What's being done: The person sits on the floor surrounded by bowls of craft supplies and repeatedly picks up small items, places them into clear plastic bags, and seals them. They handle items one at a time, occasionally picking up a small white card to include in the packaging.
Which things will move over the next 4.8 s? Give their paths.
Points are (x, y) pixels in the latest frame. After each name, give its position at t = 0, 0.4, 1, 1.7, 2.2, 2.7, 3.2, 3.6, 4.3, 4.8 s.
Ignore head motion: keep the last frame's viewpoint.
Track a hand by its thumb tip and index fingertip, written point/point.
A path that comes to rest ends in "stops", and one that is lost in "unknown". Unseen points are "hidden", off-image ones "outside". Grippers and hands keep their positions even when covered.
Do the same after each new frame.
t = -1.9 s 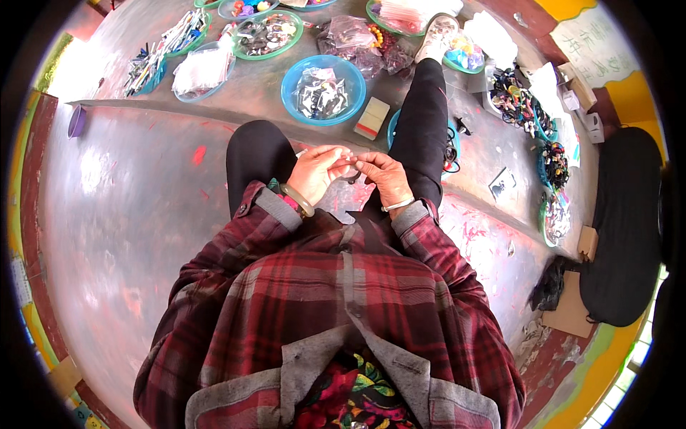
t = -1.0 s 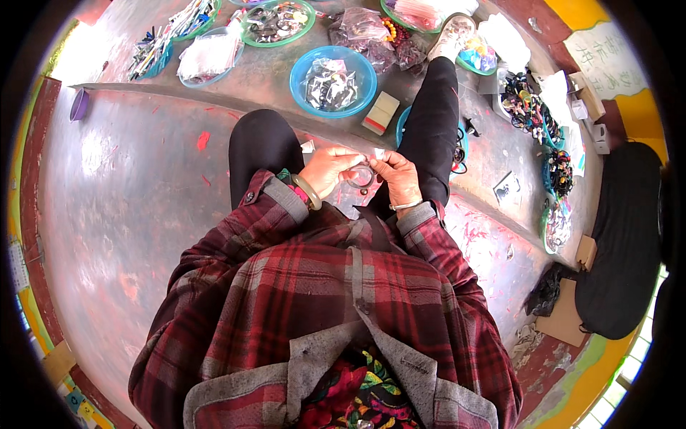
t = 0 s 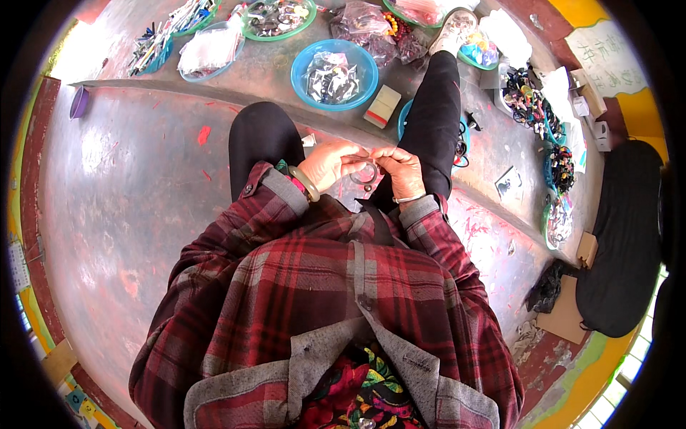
clear plastic bag with a dark hair tie: (363, 173) (363, 174) (360, 166) (363, 172) (363, 172) (366, 170) (354, 114) (340, 69) hidden hidden
left hand: (354, 144)/(366, 147) (357, 150)/(365, 151) (356, 150)/(362, 151) (358, 150)/(367, 154) (364, 162)/(366, 161) (361, 155)/(363, 160) (341, 105)/(344, 105) (338, 80)/(338, 80) (349, 145)/(350, 152) (352, 151)/(351, 154)
right hand: (379, 158)/(375, 156) (379, 159)/(375, 155) (383, 147)/(378, 147) (377, 156)/(376, 159) (371, 161)/(370, 161) (381, 154)/(380, 156) (395, 140)/(385, 143) (375, 154)/(368, 158) (368, 118)/(393, 109) (373, 116)/(389, 117)

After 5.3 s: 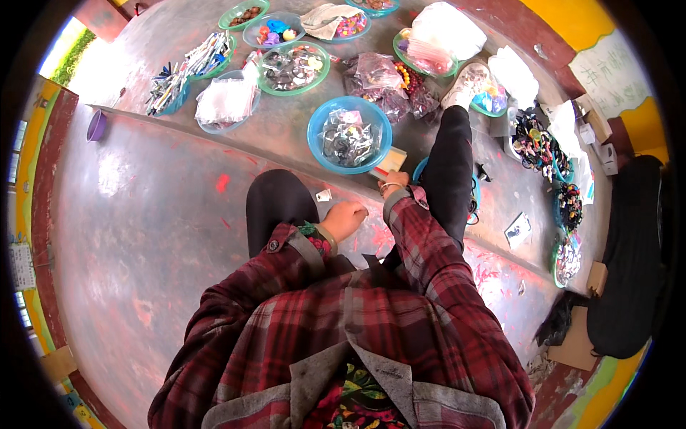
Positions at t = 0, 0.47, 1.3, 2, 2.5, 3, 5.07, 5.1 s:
stack of small plastic bags with a red stripe: (389, 164) (375, 199) (360, 204) (364, 212) (364, 214) (368, 221) stops
single clear plastic bag with a red stripe: hidden hidden hidden hidden hidden hidden (394, 221) (413, 204)
left hand: (366, 213)/(362, 214) (367, 198)/(376, 197) (361, 209)/(366, 203) (367, 210)/(374, 209) (367, 211)/(373, 204) (376, 223)/(380, 215) (372, 235)/(378, 223) (371, 232)/(376, 220)
right hand: (390, 170)/(388, 170) (384, 210)/(382, 207) (464, 137)/(468, 136) (508, 283)/(510, 284) (423, 197)/(418, 199) (379, 207)/(380, 212) (405, 197)/(405, 198) (410, 195)/(410, 197)

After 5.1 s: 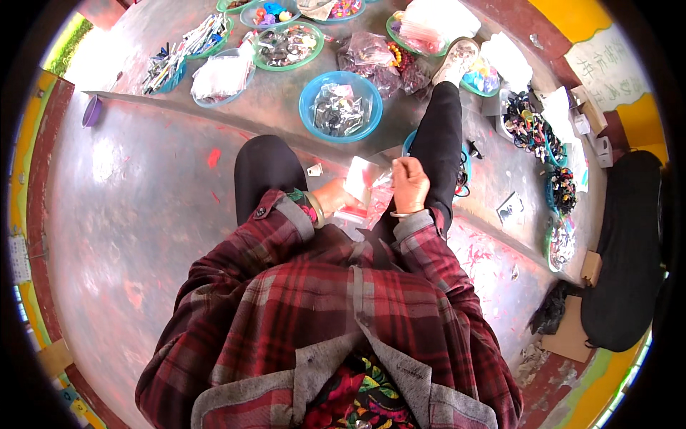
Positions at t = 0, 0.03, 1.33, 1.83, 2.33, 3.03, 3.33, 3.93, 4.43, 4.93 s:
stack of small plastic bags with a red stripe: (357, 189) (355, 186) (351, 122) stops
single clear plastic bag with a red stripe: (383, 188) (402, 171) (378, 164) (365, 166) (367, 174) (360, 169) (370, 164) stops
left hand: (361, 202)/(367, 191) (360, 198)/(365, 188) (364, 173)/(369, 178) (344, 158)/(349, 160) (361, 173)/(369, 161) (360, 177)/(361, 178) (362, 178)/(361, 183) (362, 178)/(365, 182) (362, 180)/(363, 183) (362, 182)/(356, 185)
right hand: (394, 164)/(394, 165) (399, 161)/(399, 164) (396, 163)/(392, 166) (373, 180)/(370, 183) (381, 176)/(371, 187) (369, 190)/(365, 187) (375, 182)/(371, 182) (373, 186)/(374, 186) (370, 188)/(372, 186) (369, 187)/(368, 185)

